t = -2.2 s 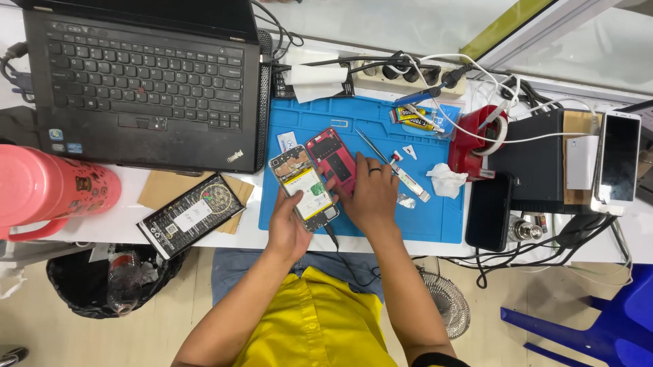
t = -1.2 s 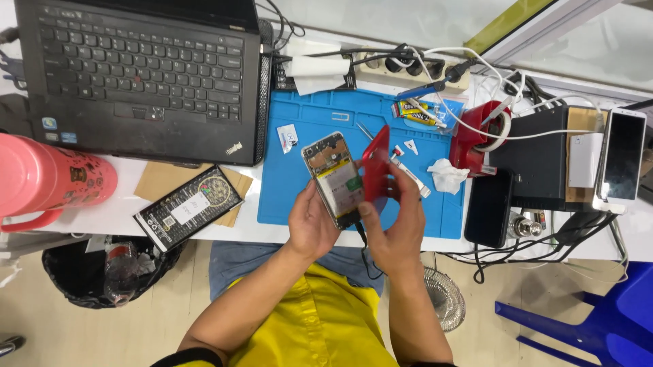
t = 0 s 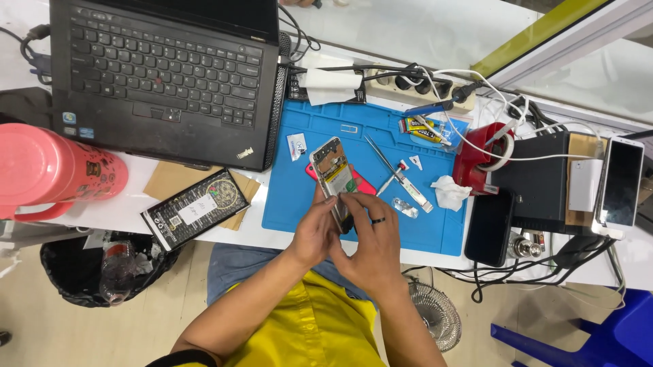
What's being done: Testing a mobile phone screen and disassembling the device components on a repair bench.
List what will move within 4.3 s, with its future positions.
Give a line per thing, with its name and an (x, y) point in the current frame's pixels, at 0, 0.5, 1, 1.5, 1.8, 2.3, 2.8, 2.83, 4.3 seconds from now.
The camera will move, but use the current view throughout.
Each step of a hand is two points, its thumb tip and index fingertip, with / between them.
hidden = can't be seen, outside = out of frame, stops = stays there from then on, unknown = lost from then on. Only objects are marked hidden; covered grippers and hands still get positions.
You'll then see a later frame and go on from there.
white smartphone with open back: (336, 181) (365, 180) (355, 189) (354, 192) (357, 195) (360, 198) (360, 191) stops
left hand: (336, 196)/(334, 164) (344, 208)/(331, 161) (338, 193)/(350, 168) (335, 190)/(358, 182) (335, 195)/(359, 187) (337, 191)/(365, 189) (336, 184)/(365, 185) (336, 184)/(365, 185) (338, 187)/(361, 199)
right hand: (337, 233)/(340, 197) (389, 199)/(377, 185) (379, 208)/(365, 193) (384, 211)/(385, 190) (382, 216)/(367, 209) (388, 213)/(376, 213) (356, 234)/(393, 182) (354, 235)/(392, 182) (370, 236)/(376, 198)

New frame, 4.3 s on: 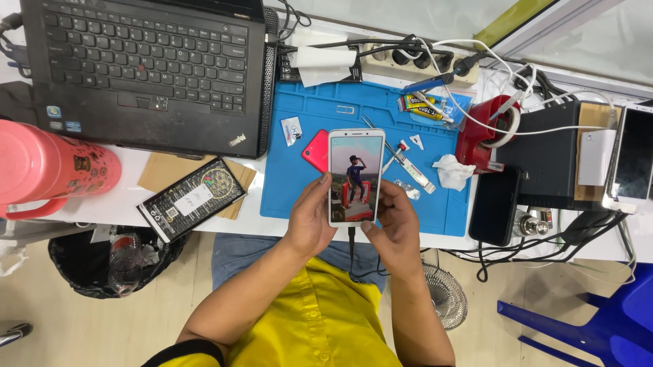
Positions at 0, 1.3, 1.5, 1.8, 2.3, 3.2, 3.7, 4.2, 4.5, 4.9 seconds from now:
white smartphone with open back: (355, 177) (360, 185) (356, 181) (354, 179) (369, 201) (370, 191) (369, 178) (369, 175) (365, 170) (362, 176)
left hand: (328, 172)/(353, 183) (331, 179)/(357, 176) (333, 175)/(365, 172) (328, 176)/(358, 175) (338, 198)/(369, 197) (339, 196)/(366, 192) (339, 180)/(364, 176) (337, 174)/(363, 169) (335, 170)/(366, 166) (336, 170)/(365, 164)
right hand: (365, 221)/(371, 181) (399, 203)/(385, 193) (412, 194)/(396, 185) (401, 190)/(386, 187) (403, 193)/(391, 190) (405, 190)/(390, 191) (405, 189)/(391, 191) (405, 189)/(391, 191) (412, 198)/(393, 193) (392, 203)/(375, 193)

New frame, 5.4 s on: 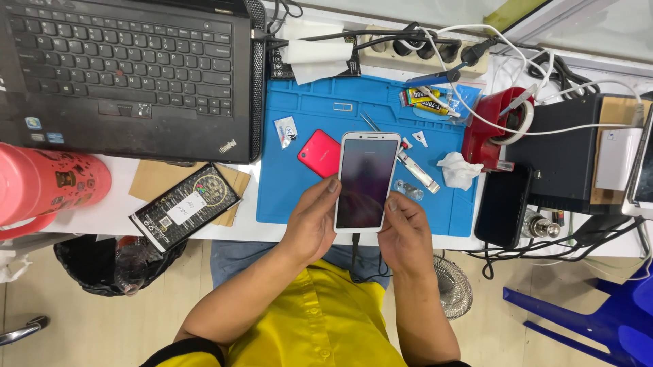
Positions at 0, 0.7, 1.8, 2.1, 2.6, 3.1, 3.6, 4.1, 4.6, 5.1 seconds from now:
white smartphone with open back: (366, 182) (367, 186) (373, 198) (373, 200) (372, 197) (372, 196) (372, 195) stops
left hand: (339, 181)/(364, 174) (335, 182)/(362, 174) (341, 193)/(368, 184) (342, 195)/(370, 186) (340, 191)/(367, 184) (341, 190)/(366, 185) (335, 191)/(358, 188) (342, 186)/(368, 180) (336, 189)/(359, 179) (337, 189)/(359, 179)
right hand: (393, 202)/(374, 194) (394, 206)/(376, 199) (399, 219)/(374, 211) (398, 220)/(374, 210) (399, 220)/(376, 212) (399, 221)/(378, 215) (402, 221)/(383, 214) (381, 218)/(370, 202) (397, 210)/(374, 198) (398, 212)/(375, 202)

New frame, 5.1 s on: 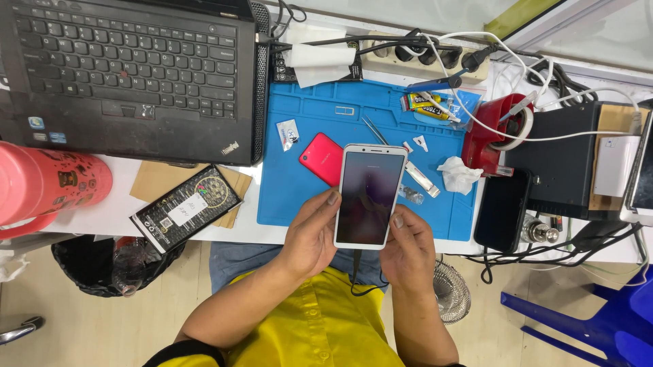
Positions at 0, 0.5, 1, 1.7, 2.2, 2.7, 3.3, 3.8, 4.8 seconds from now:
right hand: (398, 217)/(376, 206) (399, 217)/(376, 209) (399, 218)/(376, 209) (400, 218)/(377, 209) (399, 220)/(377, 211) (399, 220)/(377, 210) (381, 225)/(367, 200) (372, 246)/(364, 198) (351, 235)/(373, 193)

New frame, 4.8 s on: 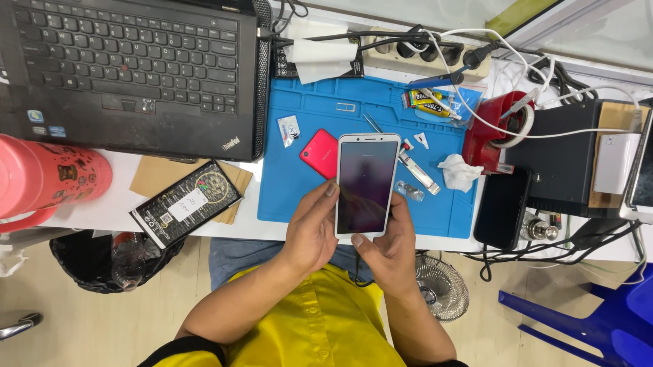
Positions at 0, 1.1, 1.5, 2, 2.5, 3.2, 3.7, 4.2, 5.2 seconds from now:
right hand: (351, 232)/(374, 190) (360, 240)/(370, 193) (354, 233)/(372, 191) (368, 232)/(376, 199) (370, 234)/(375, 199) (351, 228)/(374, 196) (362, 227)/(374, 196) (374, 232)/(373, 197) (362, 230)/(373, 198)

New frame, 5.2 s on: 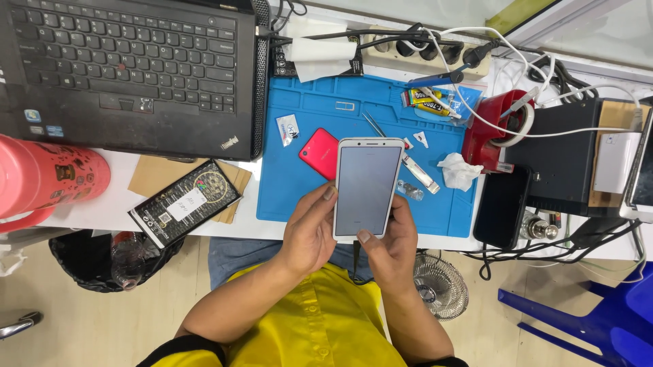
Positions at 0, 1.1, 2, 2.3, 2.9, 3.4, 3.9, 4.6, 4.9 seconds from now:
white smartphone with open back: (366, 190) (350, 138) (351, 141) stops
left hand: (336, 188)/(359, 178) (328, 133)/(344, 128) (328, 138)/(343, 128) (326, 138)/(342, 129) (327, 139)/(343, 131) (327, 140)/(343, 132) stops
right hand: (361, 230)/(373, 198) (352, 180)/(354, 143) (344, 176)/(355, 146) (358, 187)/(357, 146) (358, 195)/(356, 144) (359, 191)/(358, 143) (358, 192)/(358, 147) (361, 185)/(359, 145) (363, 180)/(360, 147)

